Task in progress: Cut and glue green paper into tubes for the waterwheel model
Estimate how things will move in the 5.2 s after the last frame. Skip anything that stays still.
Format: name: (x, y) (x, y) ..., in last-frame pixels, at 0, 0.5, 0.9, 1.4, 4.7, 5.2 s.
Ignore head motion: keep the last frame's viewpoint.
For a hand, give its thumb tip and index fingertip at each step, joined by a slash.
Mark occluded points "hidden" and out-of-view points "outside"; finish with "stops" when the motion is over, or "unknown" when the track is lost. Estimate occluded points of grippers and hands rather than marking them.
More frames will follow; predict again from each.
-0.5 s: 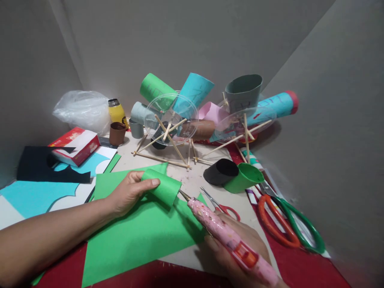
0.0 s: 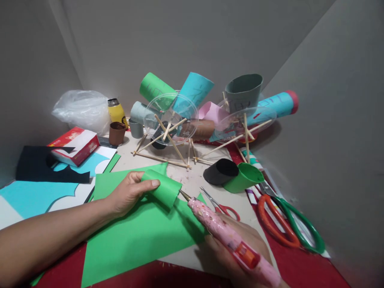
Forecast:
green paper tube: (162, 188) (159, 181) (165, 196) (197, 201) hidden hidden
pink hot glue gun: hidden (238, 232) (265, 246) (291, 259) hidden hidden
left hand: (161, 182)/(154, 194) (159, 176)/(152, 185) (176, 207)/(167, 206) (224, 228)/(198, 226) (259, 278)/(255, 239) (242, 270)/(242, 239)

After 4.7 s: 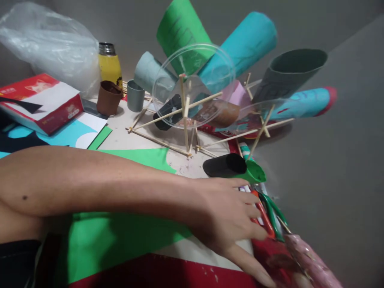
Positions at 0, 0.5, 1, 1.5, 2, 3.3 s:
green paper tube: hidden hidden hidden (218, 228) (206, 217) (203, 201)
pink hot glue gun: hidden hidden (315, 276) (301, 257) (301, 251) outside
left hand: (267, 287)/(257, 239) (244, 273)/(242, 237) (235, 260)/(255, 234) outside/(361, 281) outside/(282, 249) (132, 130)/(119, 131)

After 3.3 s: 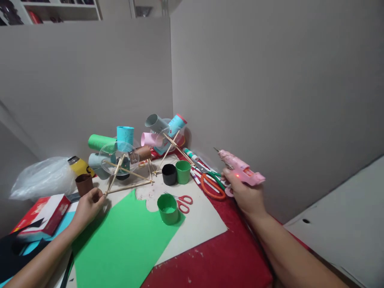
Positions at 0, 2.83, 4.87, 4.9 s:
pink hot glue gun: (240, 168) (251, 174) (205, 169) (205, 169)
translucent glue stick: hidden (216, 169) outside outside
left hand: (107, 196)/(101, 202) (195, 146)/(188, 155) (220, 261)/(244, 249) (217, 260)/(246, 250)
right hand: (221, 169)/(214, 165) (228, 173)/(219, 175) unknown

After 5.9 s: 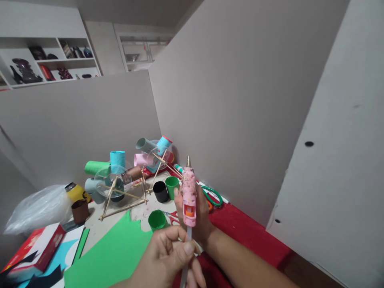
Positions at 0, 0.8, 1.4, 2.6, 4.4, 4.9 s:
pink hot glue gun: (189, 196) (183, 193) (179, 191) (185, 185) (208, 199) (213, 194)
translucent glue stick: (185, 264) (181, 258) (178, 258) (174, 263) (245, 245) (232, 249)
left hand: (193, 242)/(196, 254) (183, 212)/(194, 232) (184, 209)/(191, 226) (189, 224)/(194, 238) (170, 243)/(165, 217) (169, 242)/(166, 219)

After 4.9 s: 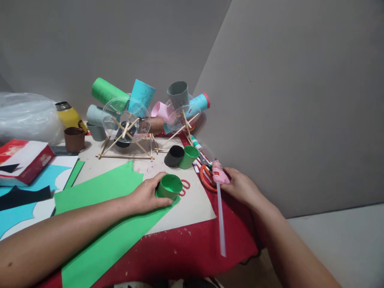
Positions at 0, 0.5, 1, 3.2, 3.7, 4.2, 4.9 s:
green paper tube: (170, 188) (169, 189) (168, 197) (172, 205) (157, 207) (133, 163) (143, 160)
pink hot glue gun: (219, 173) (216, 177) (225, 190) stops
translucent glue stick: (221, 220) (208, 225) hidden hidden hidden hidden hidden
small red-handled scissors: (183, 186) (183, 186) (183, 186) hidden hidden (203, 230) (342, 208)
large green paper sheet: (105, 226) (105, 226) (105, 226) (114, 236) (97, 248) (111, 242) (163, 238)
left hand: (174, 203)/(173, 181) (174, 206)/(172, 168) (174, 220)/(185, 185) (150, 207)/(149, 197) (137, 205)/(128, 192) (124, 170)/(124, 166) (126, 175)/(131, 172)
right hand: (215, 180)/(217, 178) (228, 187)/(225, 186) (194, 188)/(193, 188) unknown

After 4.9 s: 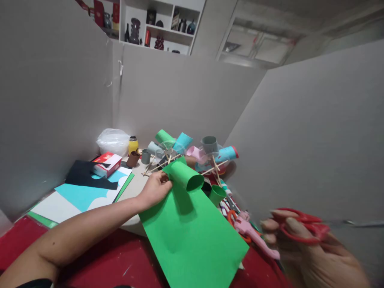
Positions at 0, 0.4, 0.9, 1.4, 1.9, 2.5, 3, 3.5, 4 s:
green paper tube: (187, 176) (191, 187) (189, 194) (190, 197) (185, 193) (161, 185) (161, 180) (146, 169) (137, 185)
small red-handled scissors: (312, 226) (232, 234) (215, 213) (217, 210) (204, 202) (176, 183) (207, 175) (172, 230) (153, 234)
large green paper sheet: (192, 236) (176, 232) (168, 235) (170, 233) (172, 237) (170, 234) (179, 234) (181, 198) (171, 201)
left hand: (172, 184)/(176, 183) (172, 188)/(180, 176) (181, 204)/(184, 173) (187, 209)/(188, 179) (173, 171)/(177, 180) (168, 168)/(173, 176) (167, 176)/(168, 180) (153, 164)/(152, 166) (143, 181)/(136, 186)
right hand: (277, 218)/(271, 216) (201, 233)/(201, 233) (196, 213)/(192, 207) (198, 211)/(194, 201) (191, 206)/(186, 199) (170, 186)/(164, 186) (194, 175)/(186, 171) (166, 241)/(164, 265) (151, 234)/(143, 268)

